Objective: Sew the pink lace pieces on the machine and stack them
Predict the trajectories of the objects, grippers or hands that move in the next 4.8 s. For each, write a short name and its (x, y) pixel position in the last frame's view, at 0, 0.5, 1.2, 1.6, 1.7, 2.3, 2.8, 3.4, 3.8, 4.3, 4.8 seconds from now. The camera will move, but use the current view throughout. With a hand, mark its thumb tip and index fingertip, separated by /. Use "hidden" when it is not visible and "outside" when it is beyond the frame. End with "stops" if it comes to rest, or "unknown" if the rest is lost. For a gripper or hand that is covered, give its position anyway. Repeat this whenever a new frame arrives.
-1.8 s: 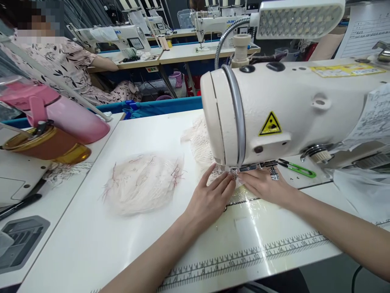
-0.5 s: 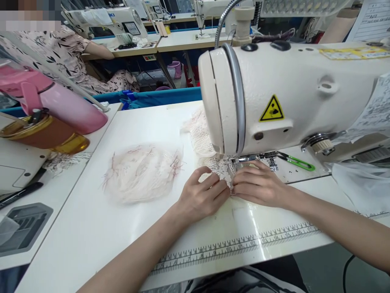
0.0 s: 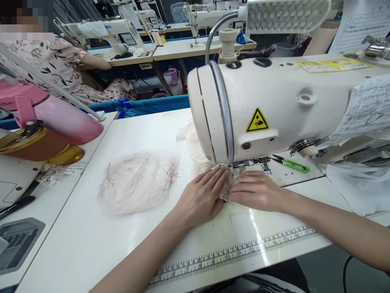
pink lace piece: (216, 179) (217, 180) (219, 179) (221, 177) (222, 176) (212, 171) (212, 168) (210, 166) (210, 165) (207, 163) (208, 162)
left hand: (220, 195)/(229, 174) (218, 194)/(228, 175) (225, 194)/(230, 172) (228, 195)/(233, 172) (228, 195)/(233, 174) (223, 187)/(227, 184) (221, 186)/(227, 176) (225, 187)/(231, 174) (225, 186)/(231, 171) stops
right hand: (235, 194)/(230, 198) (232, 196)/(229, 200) (244, 180)/(239, 190) (242, 177)/(241, 182) (241, 177)/(241, 181) (237, 183)/(231, 188) (236, 180)/(230, 181) (240, 171)/(232, 172) (240, 169)/(229, 167) (237, 178)/(231, 171) (237, 179)/(232, 172)

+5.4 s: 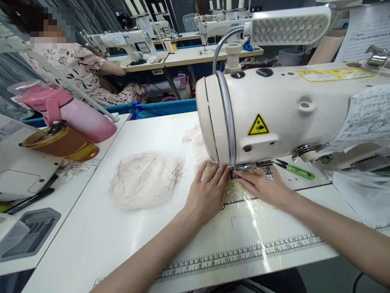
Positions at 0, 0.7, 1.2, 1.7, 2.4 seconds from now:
pink lace piece: (147, 181) (143, 177) (149, 178) (139, 184) (65, 182)
left hand: (225, 186)/(228, 170) (172, 179)/(172, 177) (152, 186)/(158, 189) (126, 179)/(132, 180) outside/(10, 180)

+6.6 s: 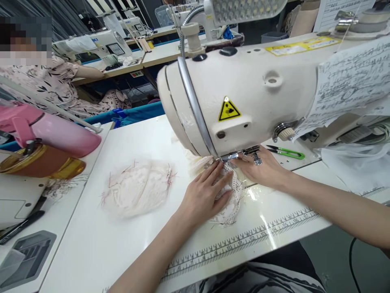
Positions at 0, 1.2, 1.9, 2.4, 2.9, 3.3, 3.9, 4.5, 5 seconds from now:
green thread snips: (288, 152) (289, 155) (284, 153) (253, 172) (241, 168) (241, 168) (241, 167) (241, 167) (264, 157)
left hand: (230, 192)/(233, 172) (226, 162)/(227, 160) (224, 163)/(226, 162) (223, 162)/(226, 162) (222, 162)/(226, 162) (222, 162)/(226, 162) (222, 163)/(226, 162) (222, 163)/(226, 162) (217, 167)/(223, 164)

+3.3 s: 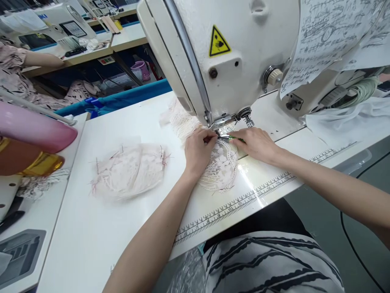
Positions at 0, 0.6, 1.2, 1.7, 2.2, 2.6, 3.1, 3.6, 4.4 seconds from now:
pink lace piece: (219, 165) (219, 164) (219, 165) (219, 165) (222, 167) (222, 167) (221, 166) (218, 157) (217, 150)
green thread snips: (233, 139) (233, 139) (234, 139) (255, 128) (259, 125) stops
left hand: (215, 137)/(218, 137) (215, 137)/(218, 136) (215, 138)/(218, 137) (210, 141)/(215, 138) (224, 153)/(223, 141) (224, 156)/(223, 142) (224, 156)/(222, 142) (229, 163)/(226, 157) (215, 159)/(219, 156)
right hand: (232, 139)/(228, 137) (231, 138)/(227, 137) (233, 140)/(227, 138) (253, 128)/(250, 125) (235, 140)/(224, 146) (235, 141)/(223, 142) (238, 138)/(224, 141) (240, 135)/(230, 142) (233, 147)/(225, 149)

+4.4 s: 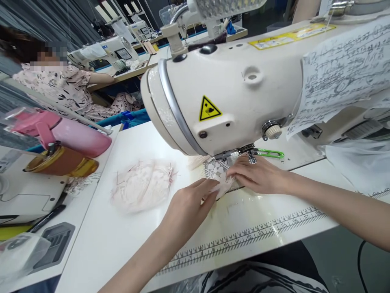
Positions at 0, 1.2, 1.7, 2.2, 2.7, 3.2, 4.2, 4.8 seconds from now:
pink lace piece: (219, 178) (219, 177) (218, 177) (219, 176) (217, 173) (213, 171) stops
left hand: (215, 190)/(220, 186) (225, 193)/(228, 187) (227, 194)/(229, 183) (226, 191)/(230, 180) (224, 189)/(230, 180) (212, 188)/(221, 181) (216, 181)/(221, 171) (220, 181)/(225, 167)
right hand: (237, 176)/(228, 176) (234, 180)/(231, 184) (234, 177)/(232, 180) (235, 177)/(231, 178) (235, 175)/(230, 175) (228, 179)/(224, 183) (234, 168)/(227, 173) (237, 163)/(231, 167)

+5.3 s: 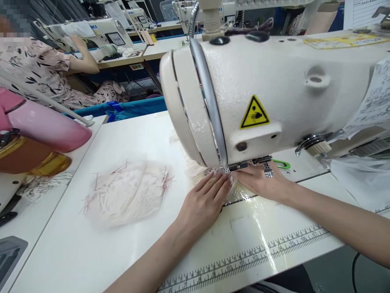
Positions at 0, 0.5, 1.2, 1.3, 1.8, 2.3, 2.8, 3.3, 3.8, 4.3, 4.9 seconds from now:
pink lace piece: (218, 177) (215, 178) (212, 175) (211, 175) (214, 176) (214, 175) (213, 174) (211, 172) (208, 170) (207, 168) (204, 168)
left hand: (221, 194)/(234, 182) (220, 192)/(226, 180) (226, 192)/(229, 176) (226, 193)/(229, 176) (224, 193)/(229, 175) (226, 193)/(232, 175) (221, 193)/(230, 180) (216, 189)/(224, 177) (222, 188)/(228, 176) (224, 188)/(229, 174) (225, 186)/(229, 172)
right hand: (245, 173)/(236, 175) (235, 182)/(229, 186) (237, 182)/(232, 188) (238, 182)/(233, 188) (240, 179)/(235, 181) (241, 176)/(237, 175) (244, 178)/(233, 179) (237, 182)/(228, 185) (239, 181)/(229, 183) (244, 173)/(233, 174) (239, 173)/(229, 175)

